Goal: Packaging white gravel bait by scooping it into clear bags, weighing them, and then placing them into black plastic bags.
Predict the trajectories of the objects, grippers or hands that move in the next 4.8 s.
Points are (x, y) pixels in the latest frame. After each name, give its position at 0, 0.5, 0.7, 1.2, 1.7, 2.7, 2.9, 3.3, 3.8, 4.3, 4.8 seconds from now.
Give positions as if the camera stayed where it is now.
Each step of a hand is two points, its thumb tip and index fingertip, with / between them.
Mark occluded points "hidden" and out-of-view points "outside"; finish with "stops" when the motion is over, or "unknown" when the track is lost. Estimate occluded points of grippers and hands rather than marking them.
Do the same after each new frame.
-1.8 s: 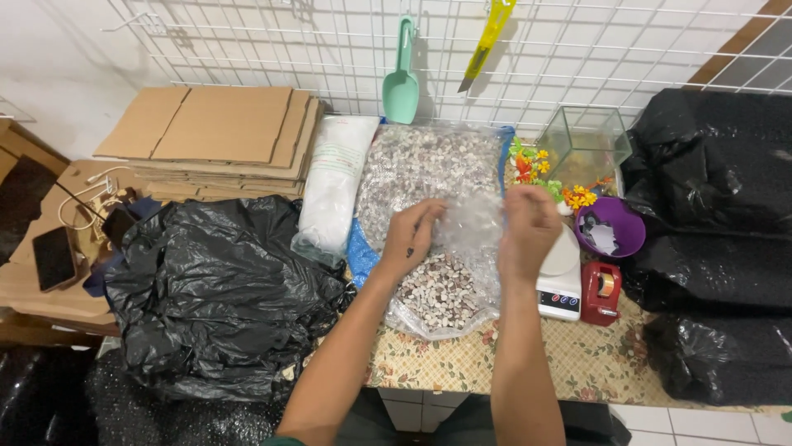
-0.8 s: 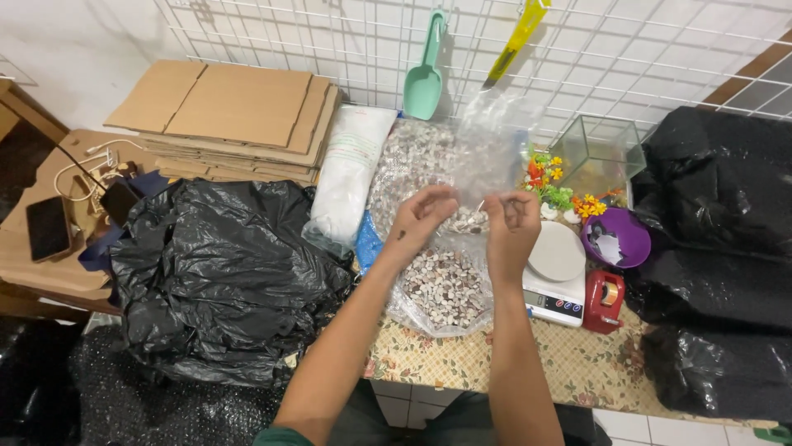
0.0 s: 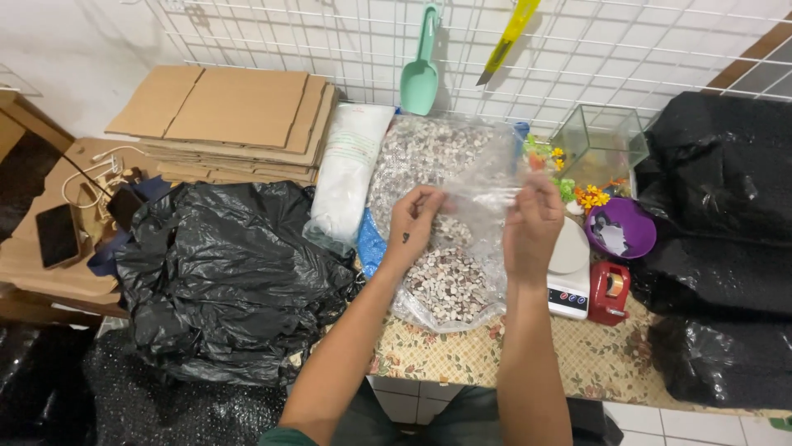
small clear bag of white gravel: (468, 204) (449, 185) (436, 216) (438, 219) (435, 228) (442, 207) (454, 203) (429, 208) (437, 195) (444, 201) (456, 200)
left hand: (440, 195)/(449, 198) (423, 180)/(429, 177) (423, 175)/(417, 161) (384, 168)/(386, 156) (393, 166)/(390, 160) (390, 170)/(382, 157) (435, 182)/(435, 180) (380, 172)/(397, 167) (355, 163)/(373, 143) (420, 182)/(438, 176) (445, 197)/(454, 189)
right hand: (525, 185)/(530, 177) (453, 200)/(448, 192) (451, 203)/(445, 203) (462, 211)/(461, 216) (453, 224)/(454, 226) (470, 199)/(467, 204) (482, 194)/(478, 199) (456, 204)/(454, 210) (476, 197)/(472, 202) (466, 204)/(457, 205) (471, 197)/(464, 190)

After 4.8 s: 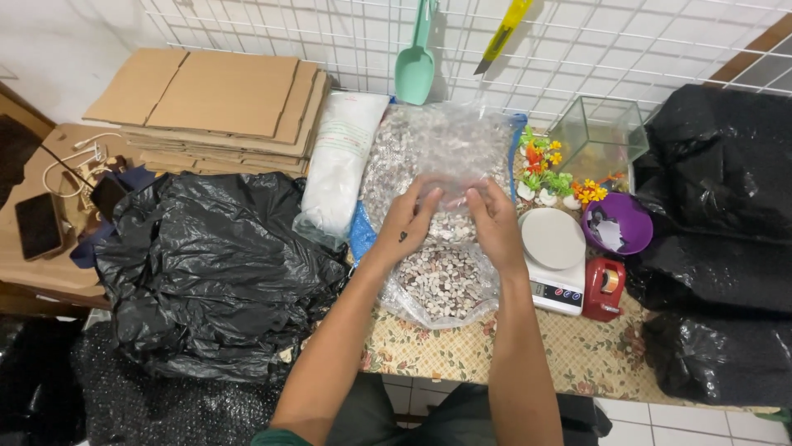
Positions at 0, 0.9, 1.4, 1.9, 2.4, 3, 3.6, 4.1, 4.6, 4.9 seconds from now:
small clear bag of white gravel: (453, 192) (456, 192) (449, 186) (456, 186) (454, 207) (455, 184) (519, 233) (522, 239) (539, 242) (539, 242)
left hand: (442, 189)/(450, 181) (431, 212)/(452, 191) (441, 192)/(439, 189) (435, 185)/(420, 153) (437, 198)/(449, 199) (439, 206)/(444, 171) (518, 242)/(502, 245) (524, 248)/(527, 241) (374, 258)/(378, 241) (196, 258)/(172, 236)
right hand: (469, 189)/(461, 182) (476, 199)/(468, 181) (482, 184)/(469, 165) (475, 185)/(481, 176) (468, 189)/(471, 182) (471, 203)/(475, 173) (561, 231)/(558, 218) (540, 247)/(537, 238) (480, 243)/(470, 234) (239, 261)/(224, 236)

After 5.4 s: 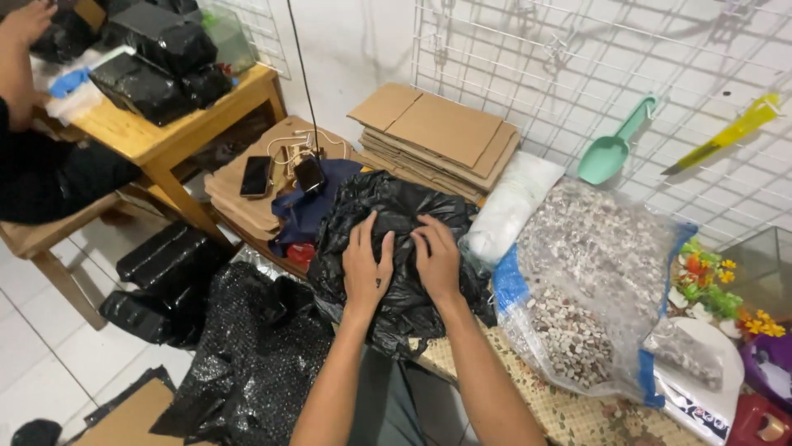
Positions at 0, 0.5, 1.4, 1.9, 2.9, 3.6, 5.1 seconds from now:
small black plastic bag: hidden (489, 206) (661, 258) (648, 263) (632, 268) (595, 277) (605, 271)
left hand: (389, 233)/(375, 210) (379, 238)/(378, 221) (628, 252)/(629, 230) (619, 245)/(620, 247) (604, 266)/(622, 266) (589, 246)/(604, 254) (589, 253)/(607, 242)
right hand: (414, 232)/(414, 234) (522, 213)/(524, 212) (738, 296)/(723, 269) (688, 277)/(677, 274) (692, 276)/(679, 276) (622, 273)/(627, 272) (634, 278)/(640, 267)

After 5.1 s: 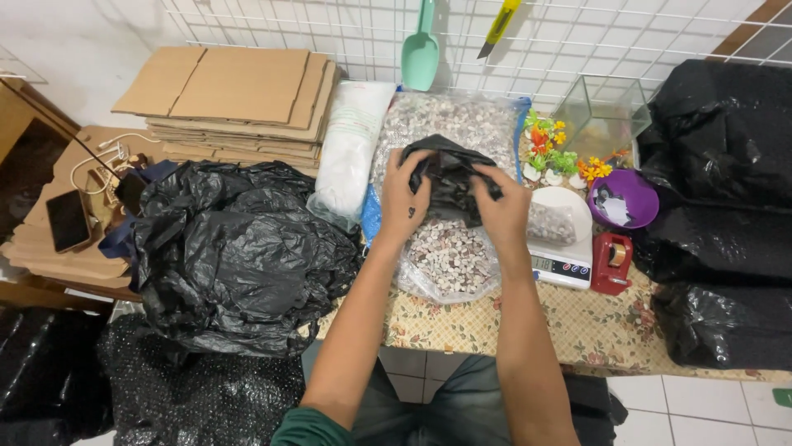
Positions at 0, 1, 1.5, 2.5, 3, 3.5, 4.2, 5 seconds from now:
small clear bag of white gravel: (551, 224) (551, 224) (551, 224) (548, 226) (556, 228) (547, 163) (450, 184) hidden
small black plastic bag: (448, 181) (473, 175) (455, 178) (490, 166) (490, 166) (484, 176) (461, 184) (490, 189)
left hand: (424, 171)/(434, 154) (433, 187)/(445, 164) (421, 185)/(427, 157) (536, 245)/(539, 220) (529, 233)/(546, 216) (451, 182)/(455, 158) (424, 204)/(424, 163) (459, 192)/(458, 198)
right hand: (471, 179)/(471, 166) (517, 168)/(525, 150) (452, 202)/(463, 173) (548, 214)/(582, 211) (559, 219)/(576, 214) (566, 159)/(583, 157) (469, 180)/(473, 173) (545, 166)/(536, 166)

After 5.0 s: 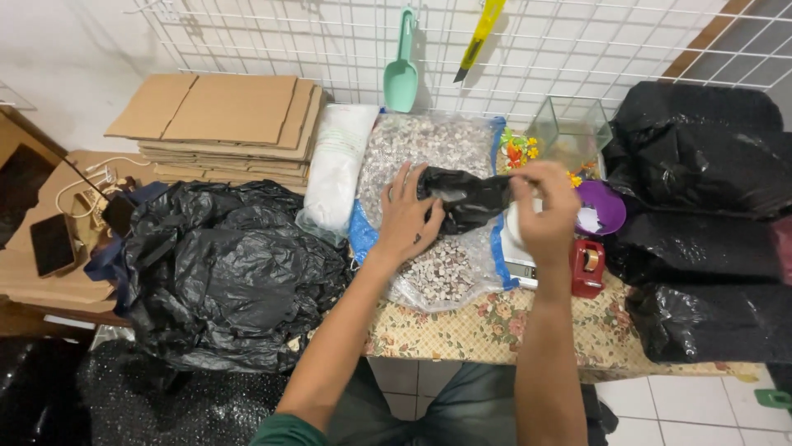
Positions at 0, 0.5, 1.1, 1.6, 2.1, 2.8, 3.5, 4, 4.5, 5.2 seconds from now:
small black plastic bag: (468, 199) (433, 198) (452, 184) (440, 185) (454, 194) (449, 196) (461, 177) (477, 183) (441, 155) (430, 153)
left hand: (439, 204)/(439, 210) (390, 183)/(391, 162) (448, 211)/(407, 153) (426, 173)/(405, 159) (403, 169)/(403, 159) (381, 162)/(360, 148) (461, 198)/(458, 197) (442, 189)/(443, 175) (404, 168)/(396, 160) (399, 166)/(383, 158)
right hand: (515, 176)/(507, 177) (450, 229)/(452, 188) (512, 185)/(517, 165) (446, 216)/(467, 197) (467, 216)/(474, 198) (494, 209)/(483, 194) (506, 184)/(503, 172) (520, 175)/(541, 162) (463, 188)/(464, 177) (482, 180)/(470, 180)

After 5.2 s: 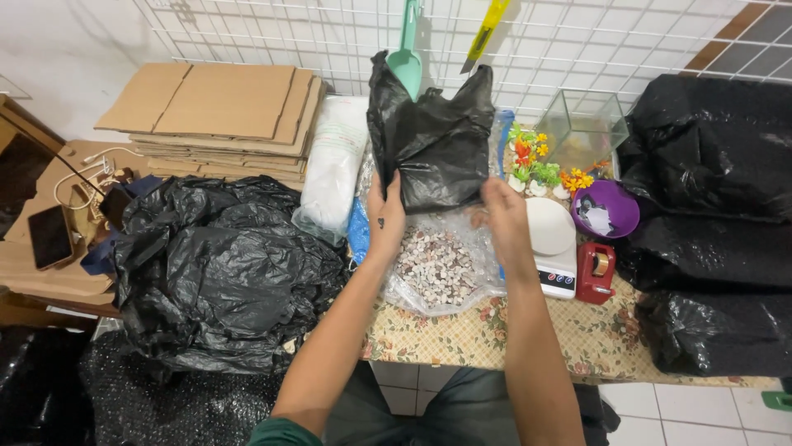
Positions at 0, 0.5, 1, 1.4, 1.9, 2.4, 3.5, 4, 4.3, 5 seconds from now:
small black plastic bag: (433, 151) (428, 153) (439, 160) (436, 170) (432, 186) (435, 204) (475, 168) (450, 169) (476, 162) (481, 163)
left hand: (399, 166)/(384, 156) (408, 176)/(403, 154) (411, 166)/(414, 160) (414, 173)/(426, 173) (347, 169)/(378, 150) (439, 183)/(390, 139) (447, 189)/(459, 192) (424, 182)/(433, 169) (429, 182)/(441, 190) (464, 200)/(451, 177)
right hand: (487, 181)/(475, 181) (459, 190)/(462, 173) (466, 186)/(493, 154) (469, 184)/(455, 174) (462, 189)/(456, 179) (450, 196)/(447, 184) (527, 178)/(518, 165) (467, 191)/(459, 174) (498, 181)/(515, 172) (497, 179)/(503, 166)

